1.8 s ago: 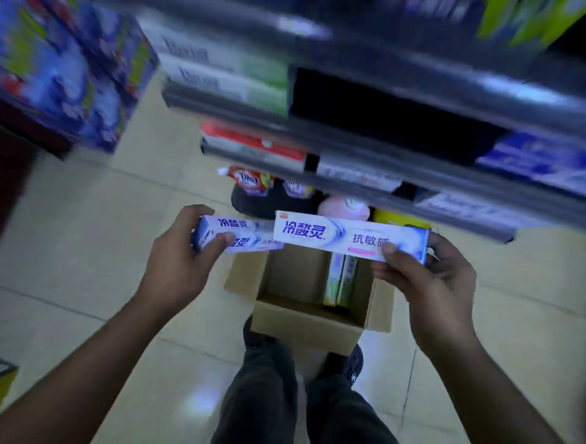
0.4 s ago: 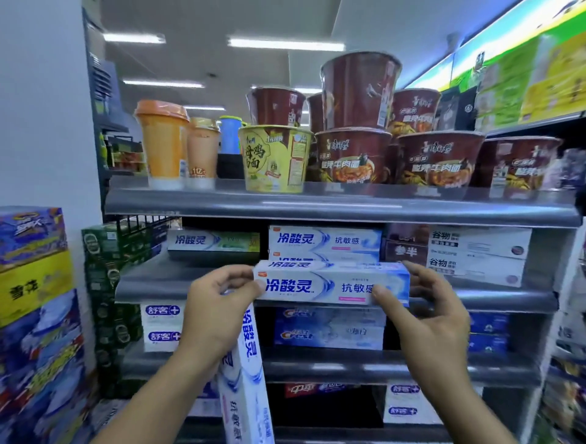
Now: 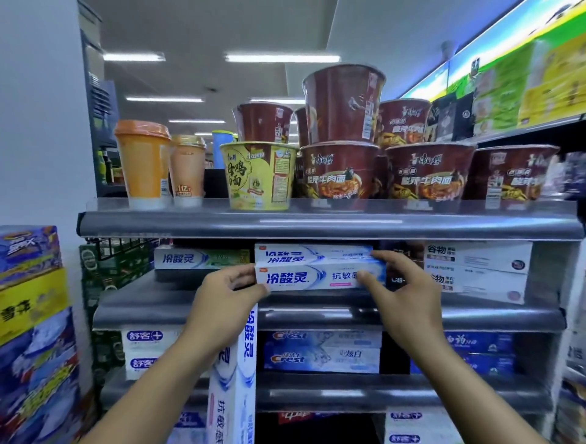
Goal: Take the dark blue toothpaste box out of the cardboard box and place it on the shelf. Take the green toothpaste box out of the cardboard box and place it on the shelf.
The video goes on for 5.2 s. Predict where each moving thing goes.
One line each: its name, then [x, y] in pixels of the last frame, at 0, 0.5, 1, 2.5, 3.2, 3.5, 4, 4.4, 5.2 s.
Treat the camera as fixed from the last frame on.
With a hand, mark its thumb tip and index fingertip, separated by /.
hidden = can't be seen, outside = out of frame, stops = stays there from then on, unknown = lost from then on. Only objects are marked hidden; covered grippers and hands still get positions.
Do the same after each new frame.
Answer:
blue and white toothpaste box: [320, 275] [319, 286] stops
blue and white toothpaste box: [233, 380] [236, 407] [290, 347] [319, 259] stops
left hand: [271, 285]/[273, 265] [278, 291]/[269, 271] [236, 239]/[231, 274] [286, 277]/[276, 266] [254, 337]/[249, 312] outside outside outside outside
right hand: [359, 273]/[370, 254] [360, 283]/[371, 264] [297, 426]/[315, 359] [356, 272]/[368, 257] [369, 338]/[370, 328] outside outside outside outside

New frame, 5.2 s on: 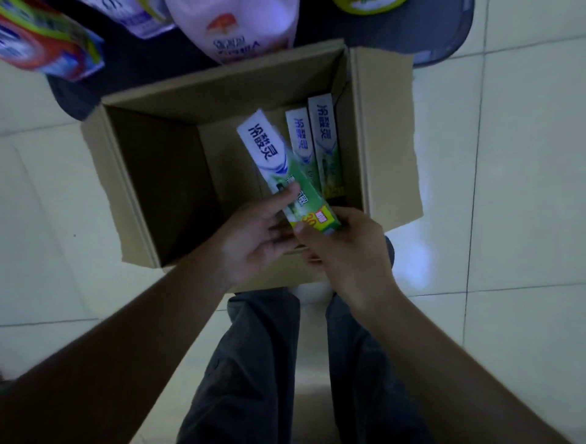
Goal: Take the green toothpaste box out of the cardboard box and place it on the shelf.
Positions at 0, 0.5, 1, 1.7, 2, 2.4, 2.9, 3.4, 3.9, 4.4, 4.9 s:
green and white toothpaste box: [288, 174] [357, 187] [381, 191] hidden hidden hidden hidden hidden hidden hidden hidden
green and white toothpaste box: [326, 145] [317, 156] [309, 166] hidden hidden hidden hidden hidden hidden hidden hidden
right hand: [296, 220]/[309, 214] [367, 228]/[378, 219] [412, 236]/[425, 223] unknown

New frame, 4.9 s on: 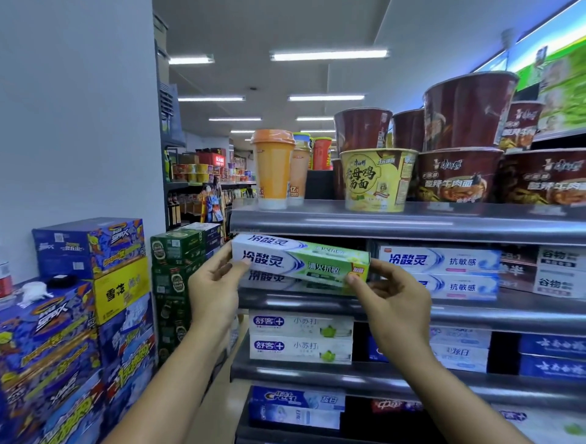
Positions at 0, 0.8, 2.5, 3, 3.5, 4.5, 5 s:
left hand: [245, 262]/[235, 240] [252, 253]/[241, 253] outside unknown
right hand: [347, 278]/[368, 261] [341, 261]/[352, 272] outside outside outside unknown

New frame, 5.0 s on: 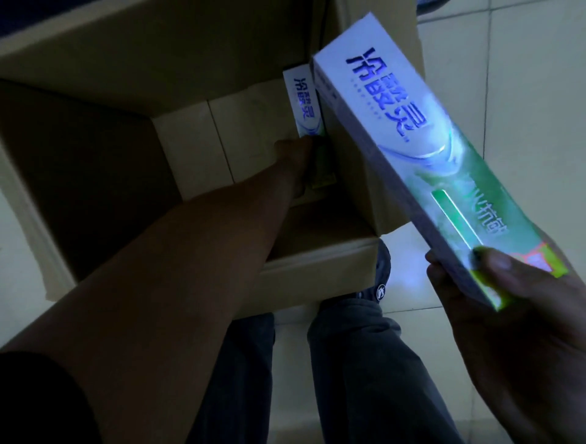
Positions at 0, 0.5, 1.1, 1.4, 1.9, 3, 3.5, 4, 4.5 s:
green and white toothpaste box: [270, 123] [257, 133] hidden hidden hidden hidden hidden hidden hidden

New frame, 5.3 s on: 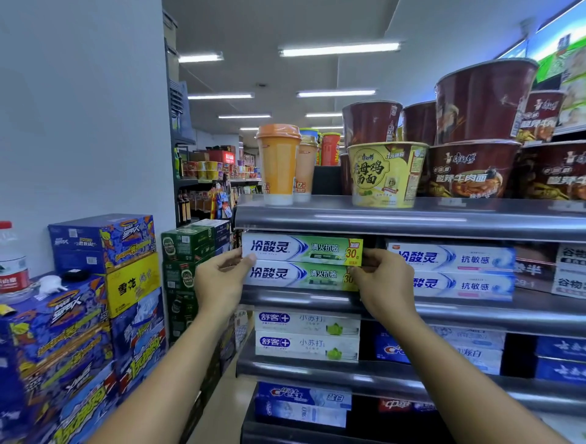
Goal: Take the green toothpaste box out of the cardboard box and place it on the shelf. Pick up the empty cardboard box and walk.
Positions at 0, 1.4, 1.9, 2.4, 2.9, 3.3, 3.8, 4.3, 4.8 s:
left hand: [254, 255]/[240, 249] outside outside outside outside outside outside outside outside
right hand: [353, 266]/[354, 253] outside outside outside unknown

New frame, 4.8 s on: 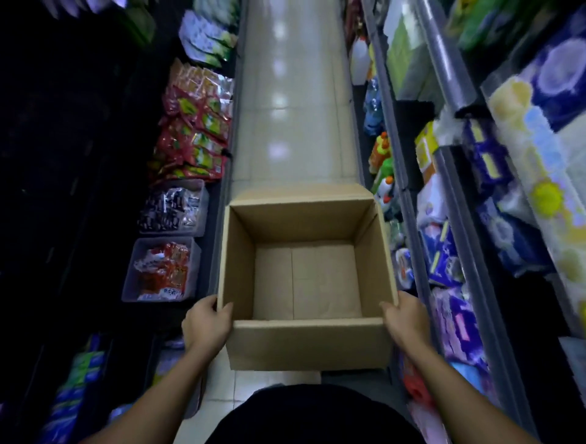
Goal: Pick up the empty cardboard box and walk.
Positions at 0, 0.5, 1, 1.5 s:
open cardboard box: [307, 273] [300, 128] [287, 81] [288, 114]
left hand: [230, 304]/[227, 312] [241, 155]/[240, 161] [246, 98]/[246, 100] [261, 131]/[259, 136]
right hand: [382, 305]/[388, 310] [360, 141]/[364, 145] [330, 84]/[332, 88] [321, 118]/[321, 120]

